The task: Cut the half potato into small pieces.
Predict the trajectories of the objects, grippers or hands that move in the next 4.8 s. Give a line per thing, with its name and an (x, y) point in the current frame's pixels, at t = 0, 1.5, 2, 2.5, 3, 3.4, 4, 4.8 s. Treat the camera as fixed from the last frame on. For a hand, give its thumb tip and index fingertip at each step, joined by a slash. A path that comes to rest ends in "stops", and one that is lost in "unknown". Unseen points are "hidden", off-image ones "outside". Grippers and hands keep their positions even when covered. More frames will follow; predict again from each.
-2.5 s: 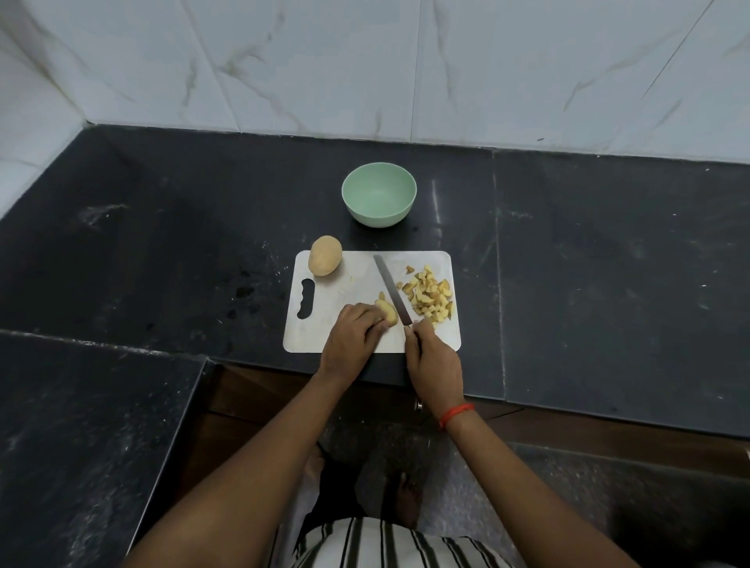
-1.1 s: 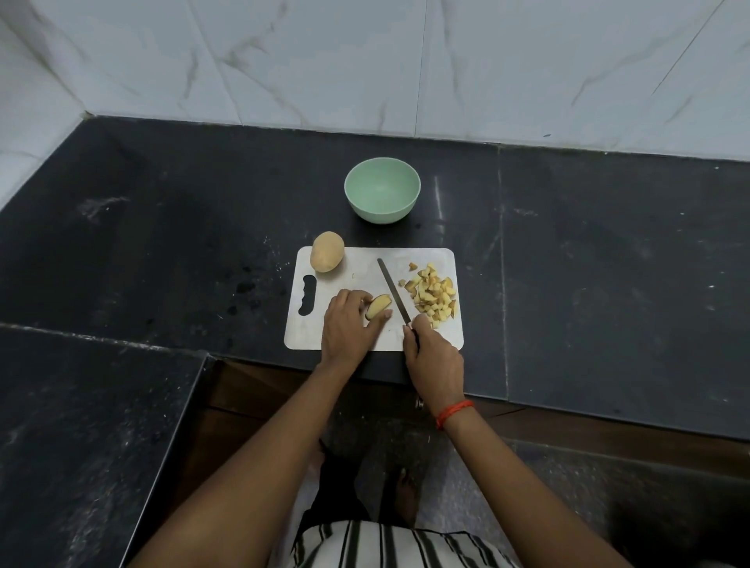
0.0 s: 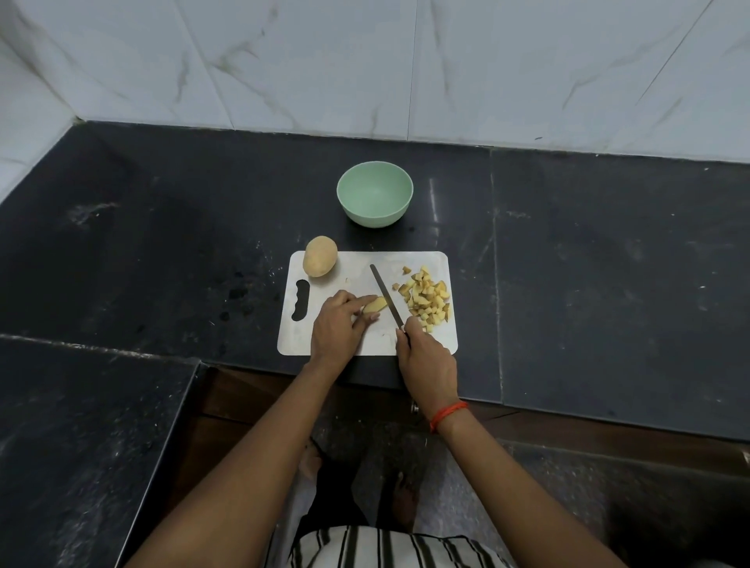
kitchen knife: (390, 305) (406, 338) (384, 302) (381, 300) (405, 345) (382, 301) (380, 309) (374, 302)
left hand: (375, 311)/(372, 294) (376, 306)/(370, 315) (374, 307)/(367, 307) (373, 306)/(368, 312) (373, 306)/(367, 310) (370, 309)/(365, 314) stops
right hand: (402, 329)/(409, 334) (424, 378)/(426, 375) (394, 330)/(400, 328) (392, 340)/(397, 321) (420, 379)/(427, 385) (392, 330)/(398, 331) (395, 355)/(396, 338) (383, 328)/(389, 332)

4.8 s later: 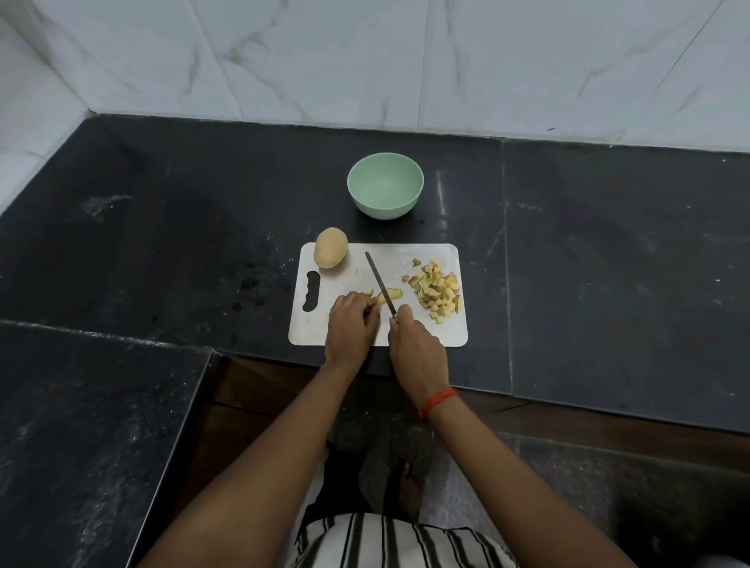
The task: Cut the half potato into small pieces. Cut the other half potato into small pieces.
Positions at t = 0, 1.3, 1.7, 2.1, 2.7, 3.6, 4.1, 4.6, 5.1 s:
kitchen knife: (384, 293) (390, 302) (377, 298) (381, 307) (371, 324) (453, 294) (458, 299) (452, 284) (435, 284)
left hand: (375, 304)/(372, 310) (373, 307)/(370, 312) (373, 306)/(370, 313) (373, 305)/(369, 316) (327, 284)/(331, 290) (356, 286)/(351, 280) (413, 293)/(413, 268) (350, 257)/(352, 235) (345, 254)/(325, 221)
right hand: (393, 319)/(399, 323) (401, 335)/(410, 346) (388, 321)/(396, 322) (397, 359)/(398, 340) (382, 352)/(392, 359) (461, 329)/(465, 340) (463, 327)/(470, 337) (461, 313)/(467, 326) (446, 319)/(449, 331)

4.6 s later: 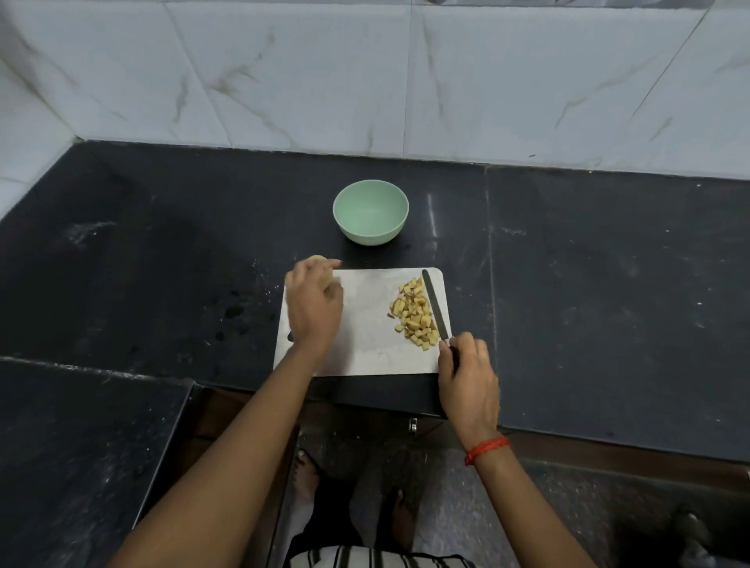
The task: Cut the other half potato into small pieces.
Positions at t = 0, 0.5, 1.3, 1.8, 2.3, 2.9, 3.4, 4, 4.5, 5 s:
kitchen knife: (437, 313) (420, 313) (375, 310) (375, 309) (350, 310) (354, 317) (358, 326) (343, 300) (356, 330) (342, 311)
brown-skinned potato: (318, 269) (320, 264) (344, 322) (341, 320) (342, 318) (346, 319) (346, 319) (338, 313) (342, 317) (343, 321)
left hand: (335, 285)/(336, 263) (330, 282)/(310, 249) (352, 331)/(333, 308) (346, 329)/(336, 303) (330, 310)/(328, 308) (327, 300)/(331, 313) (327, 301)/(331, 313) (330, 300)/(332, 314) (329, 301)/(330, 316) (332, 308)/(333, 320)
right hand: (447, 343)/(452, 356) (431, 349)/(434, 360) (387, 348)/(391, 356) (387, 349)/(391, 356) (364, 346)/(371, 360) (368, 351)/(370, 357) (373, 362)/(378, 368) (353, 324)/(352, 313) (373, 373)/(370, 355) (361, 353)/(340, 305)

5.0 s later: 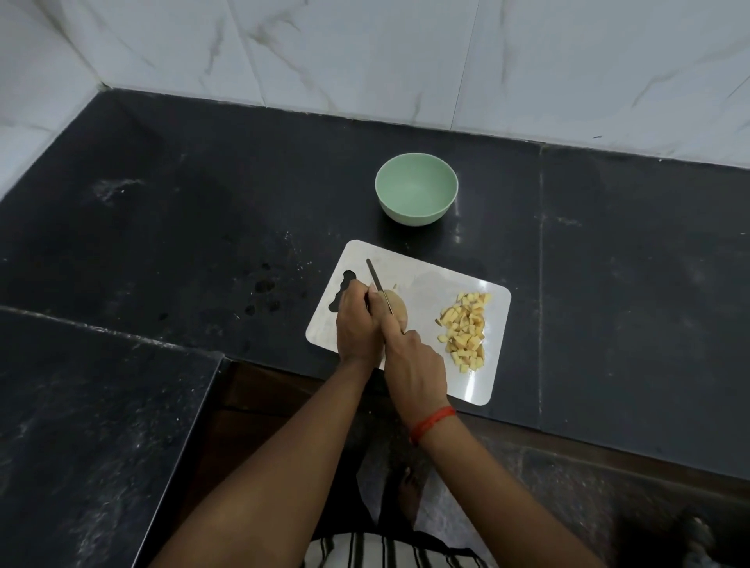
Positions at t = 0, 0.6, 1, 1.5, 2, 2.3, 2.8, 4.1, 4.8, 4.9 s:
kitchen knife: (383, 297) (383, 298) (385, 304) (420, 380) (427, 293) stops
brown-skinned potato: (390, 312) (388, 311) (393, 307) (402, 315) (381, 331) (381, 334) (381, 334) (416, 342) (417, 329) (418, 328)
potato half: hidden hidden hidden hidden (406, 306) (406, 306) (403, 289) (374, 269) stops
left hand: (370, 292)/(370, 304) (372, 287)/(372, 301) (366, 289)/(368, 304) (370, 284)/(370, 300) (359, 294)/(365, 286) (398, 310)/(372, 275) (419, 311)/(412, 274) (419, 350)/(406, 313) (420, 322)/(395, 294) (422, 341)/(400, 295)
right hand: (400, 342)/(383, 291) (400, 339)/(395, 306) (403, 355)/(389, 323) (437, 427)/(442, 434) (434, 336)/(437, 344) (436, 336)/(438, 343) stops

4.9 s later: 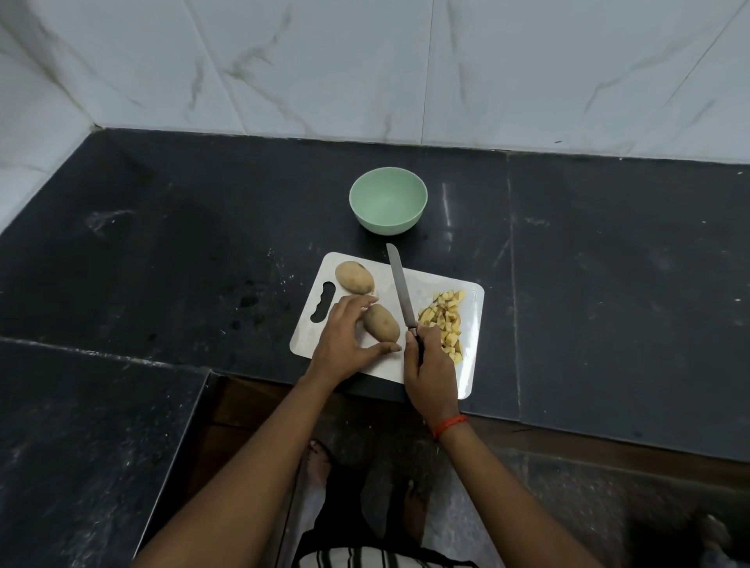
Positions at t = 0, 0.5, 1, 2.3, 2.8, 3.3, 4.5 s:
kitchen knife: (403, 293) (399, 292) (399, 299) (399, 324) (394, 303) (397, 320) (389, 297)
left hand: (399, 343)/(377, 301) (393, 337)/(388, 299) (387, 326)/(386, 298) (386, 324)/(383, 304) (386, 321)/(384, 302) stops
right hand: (410, 337)/(412, 338) (411, 332)/(413, 333) (400, 336)/(400, 342) (406, 354)/(408, 361) (399, 328)/(402, 325) (409, 360)/(406, 349) (394, 331)/(400, 330)

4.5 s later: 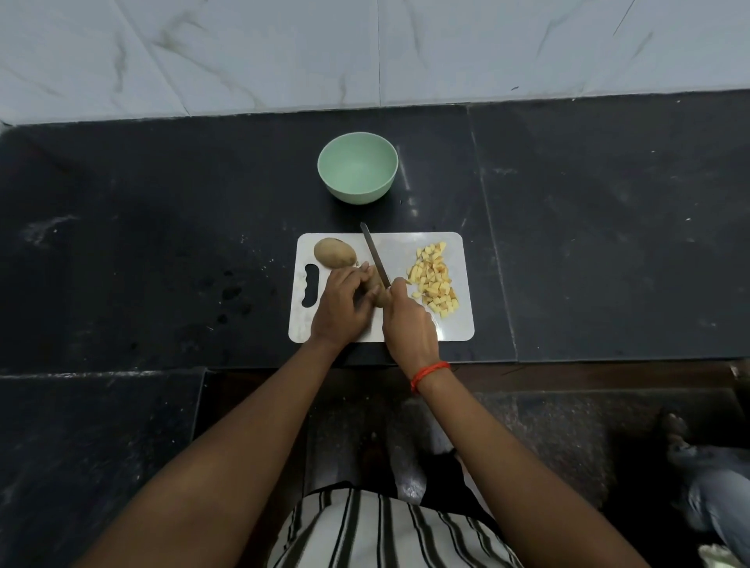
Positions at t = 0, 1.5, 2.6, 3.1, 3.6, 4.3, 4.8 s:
kitchen knife: (379, 265) (381, 277) (377, 267) (378, 275) (371, 261) (392, 323) (389, 280)
right hand: (388, 297)/(394, 296) (399, 315)/(392, 285) (391, 304)/(393, 301) (392, 313)/(395, 309) (383, 292)/(380, 273) (413, 370)/(408, 353) (400, 322)/(405, 330)

